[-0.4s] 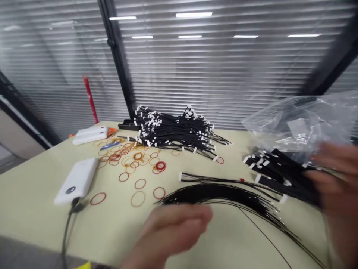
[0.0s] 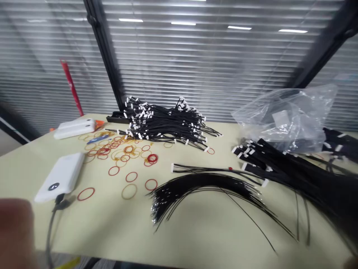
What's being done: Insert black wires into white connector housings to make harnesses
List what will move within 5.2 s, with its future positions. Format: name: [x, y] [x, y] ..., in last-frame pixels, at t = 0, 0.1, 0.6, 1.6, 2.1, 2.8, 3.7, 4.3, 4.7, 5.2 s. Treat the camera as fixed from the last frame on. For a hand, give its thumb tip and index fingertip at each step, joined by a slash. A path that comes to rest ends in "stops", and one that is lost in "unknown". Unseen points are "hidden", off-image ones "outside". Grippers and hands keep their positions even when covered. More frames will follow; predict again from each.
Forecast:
black wire harness with white connectors: [218, 170] [218, 170] [218, 170] [209, 173] [198, 166] [200, 168] stops

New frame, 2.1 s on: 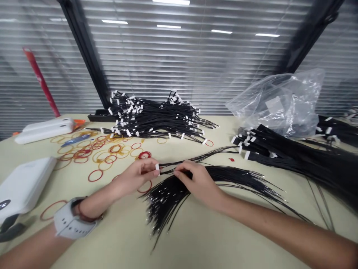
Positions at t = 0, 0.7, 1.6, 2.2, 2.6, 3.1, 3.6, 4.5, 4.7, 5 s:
black wire harness with white connectors: [200, 157] [203, 160] [203, 162] [205, 162] [205, 163] [202, 162] [200, 160] [195, 160] stops
left hand: [162, 173]/[160, 173] [165, 175]/[164, 179] [168, 179]/[166, 183] [169, 181]/[166, 185] [168, 184]/[167, 188] [170, 183]/[169, 189] [169, 177]/[167, 180] [165, 172]/[162, 178] [165, 173]/[162, 178] [165, 174]/[165, 178]
right hand: [177, 170]/[175, 174] [176, 173]/[176, 178] [177, 175]/[177, 180] [176, 174]/[177, 179] [174, 177]/[176, 184] [175, 177]/[175, 182] [180, 172]/[177, 173] [183, 180]/[182, 184] [179, 186]/[176, 191] [172, 213]/[171, 213]

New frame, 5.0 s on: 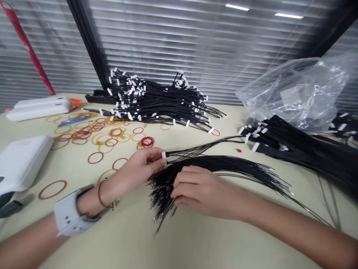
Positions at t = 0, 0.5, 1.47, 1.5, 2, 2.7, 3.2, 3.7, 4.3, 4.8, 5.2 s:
black wire harness with white connectors: [204, 146] [204, 147] [205, 149] [205, 150] [205, 151] [205, 151] [205, 151] [206, 152] stops
single black wire: [224, 174] [229, 171] [226, 166] stops
left hand: [169, 160]/[168, 164] [169, 160]/[168, 164] [167, 160]/[162, 166] [167, 160]/[163, 166] [167, 163]/[164, 169] [168, 163]/[164, 169] [168, 165]/[166, 171] [168, 169]/[167, 174] stops
right hand: [176, 199]/[174, 199] [186, 183]/[185, 191] [188, 165]/[188, 170] [188, 166]/[188, 170] [187, 165]/[190, 171] [187, 167]/[189, 172] [187, 171]/[188, 175] [188, 170]/[188, 174] [188, 168]/[190, 175] [186, 171]/[187, 176] [186, 172]/[187, 176]

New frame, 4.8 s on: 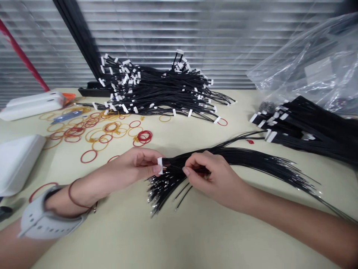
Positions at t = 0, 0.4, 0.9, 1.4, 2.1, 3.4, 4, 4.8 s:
left hand: [167, 168]/[169, 173] [166, 168]/[168, 173] [165, 170]/[169, 175] [165, 172]/[170, 174] [167, 173]/[175, 173] [166, 171]/[173, 170] [166, 174]/[170, 177] [172, 178]/[175, 181]
right hand: [186, 170]/[189, 176] [187, 171]/[188, 175] [187, 171]/[188, 175] [187, 171]/[189, 176] [186, 170]/[186, 175] [187, 173]/[183, 173] [187, 175]/[180, 175] [184, 179]/[178, 178]

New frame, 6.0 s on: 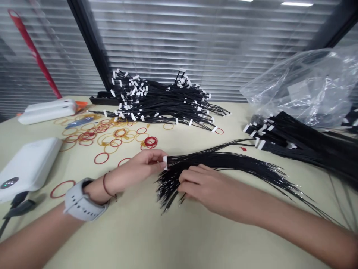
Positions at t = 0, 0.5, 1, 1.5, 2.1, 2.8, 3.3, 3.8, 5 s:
left hand: [171, 164]/[171, 167] [169, 162]/[170, 165] [172, 163]/[172, 167] [174, 166]/[173, 171] [174, 167]/[174, 171] [176, 170]/[179, 173] [175, 173]/[181, 171] [176, 165]/[182, 163] [174, 164]/[178, 162]
right hand: [190, 190]/[187, 193] [196, 174]/[189, 180] [190, 167]/[192, 172] [190, 168]/[192, 175] [189, 173]/[191, 179] [189, 173]/[192, 178] [189, 172]/[189, 179] [188, 171]/[187, 168] [193, 164]/[193, 168]

